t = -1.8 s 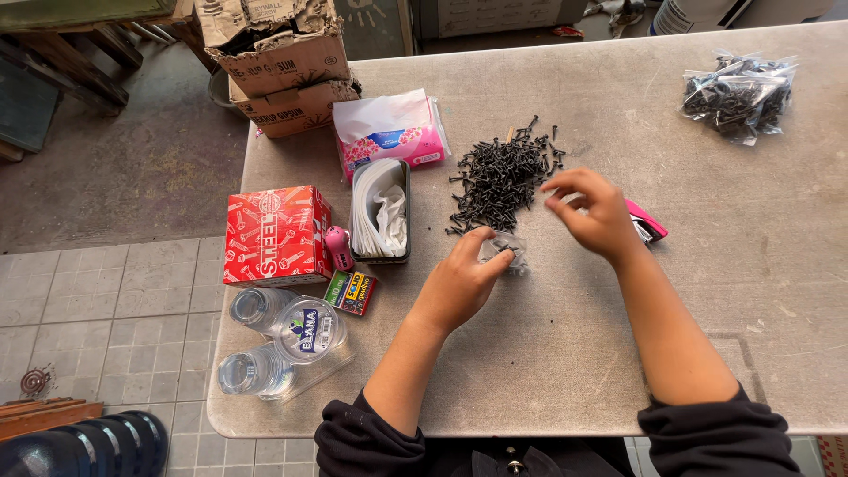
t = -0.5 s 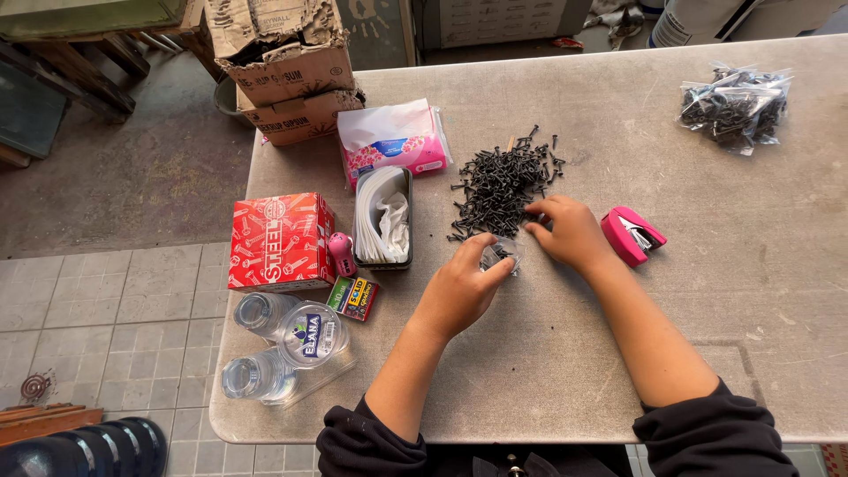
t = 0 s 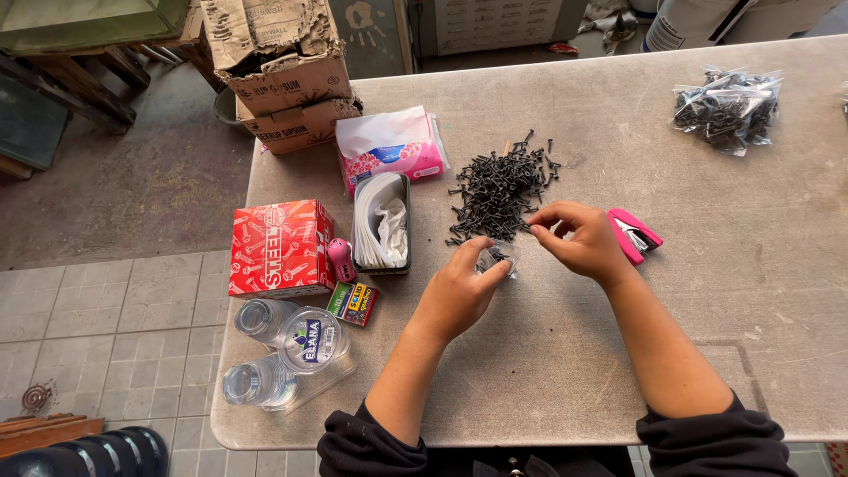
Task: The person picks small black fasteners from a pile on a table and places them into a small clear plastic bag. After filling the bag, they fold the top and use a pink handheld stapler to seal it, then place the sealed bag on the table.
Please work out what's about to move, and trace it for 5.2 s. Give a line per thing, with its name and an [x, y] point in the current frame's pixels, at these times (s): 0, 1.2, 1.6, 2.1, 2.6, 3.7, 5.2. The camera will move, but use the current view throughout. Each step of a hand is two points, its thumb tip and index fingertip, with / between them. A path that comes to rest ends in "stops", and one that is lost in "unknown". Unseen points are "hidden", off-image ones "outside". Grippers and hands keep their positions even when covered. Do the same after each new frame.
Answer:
right hand: [535, 229]/[532, 223] [520, 252]/[515, 238] [518, 224]/[516, 201] [539, 219]/[538, 211] [531, 238]/[528, 228] [541, 242]/[540, 238] [537, 221]/[531, 215]

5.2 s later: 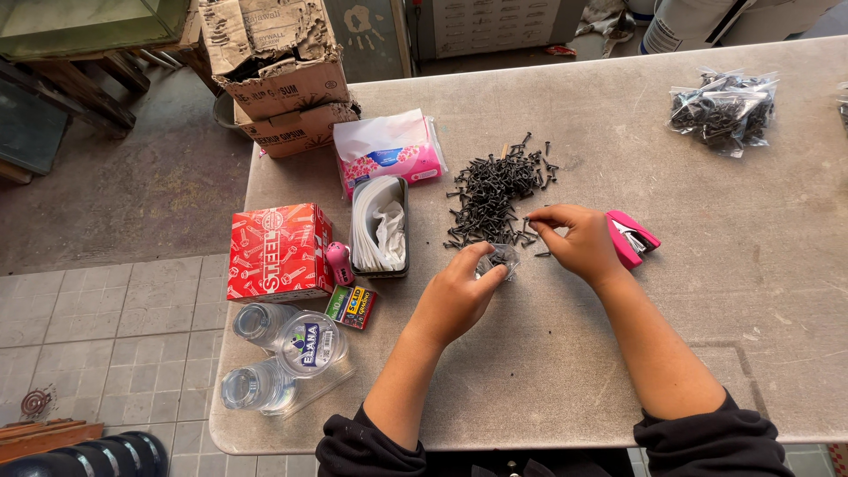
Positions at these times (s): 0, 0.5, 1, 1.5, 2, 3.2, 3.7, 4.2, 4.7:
right hand: [535, 223]/[529, 217] [513, 247]/[508, 242] [521, 235]/[517, 227] [531, 245]/[526, 241] [512, 256]/[504, 253] [513, 259]/[504, 259] [542, 256]/[533, 247] [518, 251]/[511, 247] [509, 273]/[500, 245]

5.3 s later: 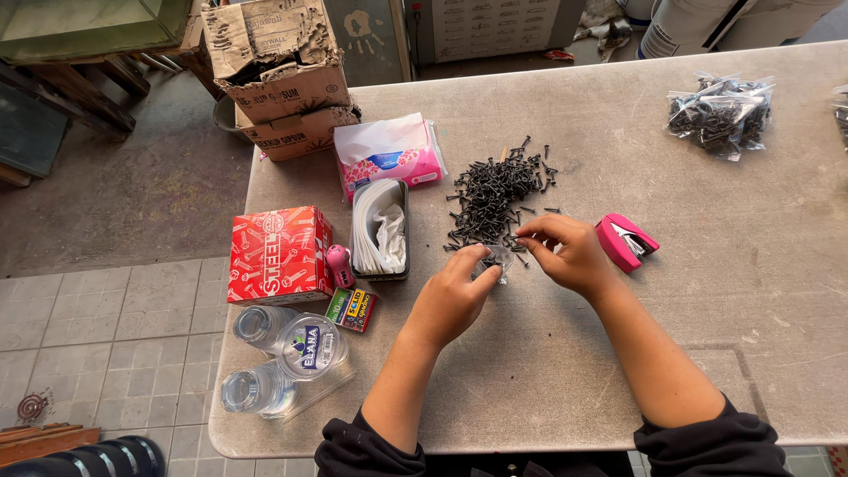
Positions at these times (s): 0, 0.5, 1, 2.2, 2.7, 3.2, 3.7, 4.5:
right hand: [521, 239]/[519, 236] [511, 261]/[507, 262] [522, 255]/[519, 239] [510, 260]/[501, 263] [514, 255]/[507, 256] [542, 236]/[531, 231] [533, 249]/[531, 243] [512, 263]/[499, 266]

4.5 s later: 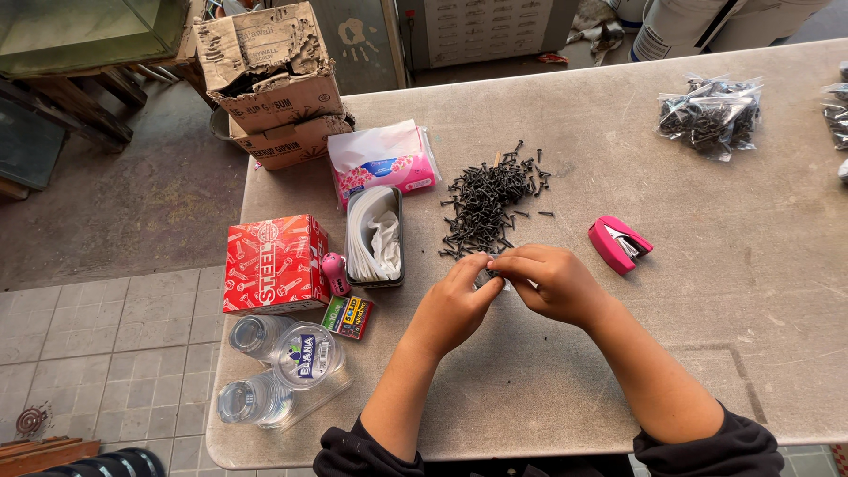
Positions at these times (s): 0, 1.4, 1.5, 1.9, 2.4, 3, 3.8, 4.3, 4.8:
right hand: [504, 268]/[492, 271] [498, 255]/[490, 237] [504, 246]/[496, 237] [525, 232]/[522, 224] [529, 243]/[526, 241] [525, 239]/[530, 231] [518, 242]/[520, 235] [528, 253]/[519, 235] [533, 263]/[523, 252]

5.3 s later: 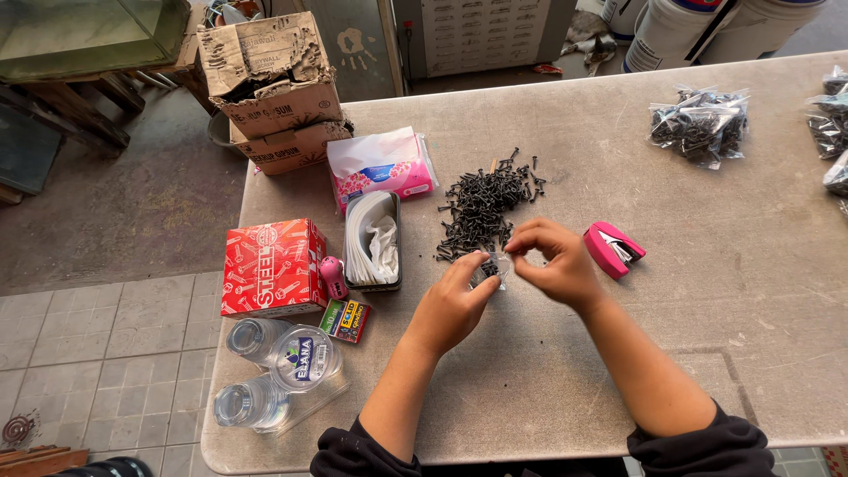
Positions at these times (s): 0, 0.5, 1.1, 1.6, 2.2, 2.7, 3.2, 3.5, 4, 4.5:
right hand: [512, 259]/[508, 251] [509, 253]/[505, 245] [521, 238]/[519, 232] [511, 244]/[507, 237] [522, 251]/[518, 244] [507, 250]/[504, 221] [512, 259]/[508, 231] [524, 233]/[513, 219] [517, 253]/[519, 250] [516, 231]/[514, 221]

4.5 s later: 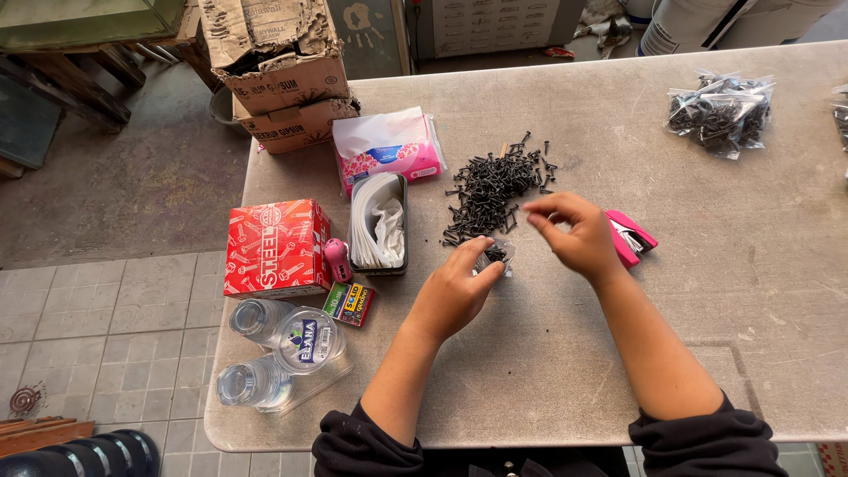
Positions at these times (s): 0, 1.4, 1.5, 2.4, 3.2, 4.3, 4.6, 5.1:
right hand: [527, 218]/[526, 207] [526, 250]/[529, 238] [529, 250]/[531, 240] [537, 260]/[533, 223] [542, 250]/[536, 242] [543, 264]/[539, 253] [537, 257]/[533, 254] [531, 239]/[528, 232]

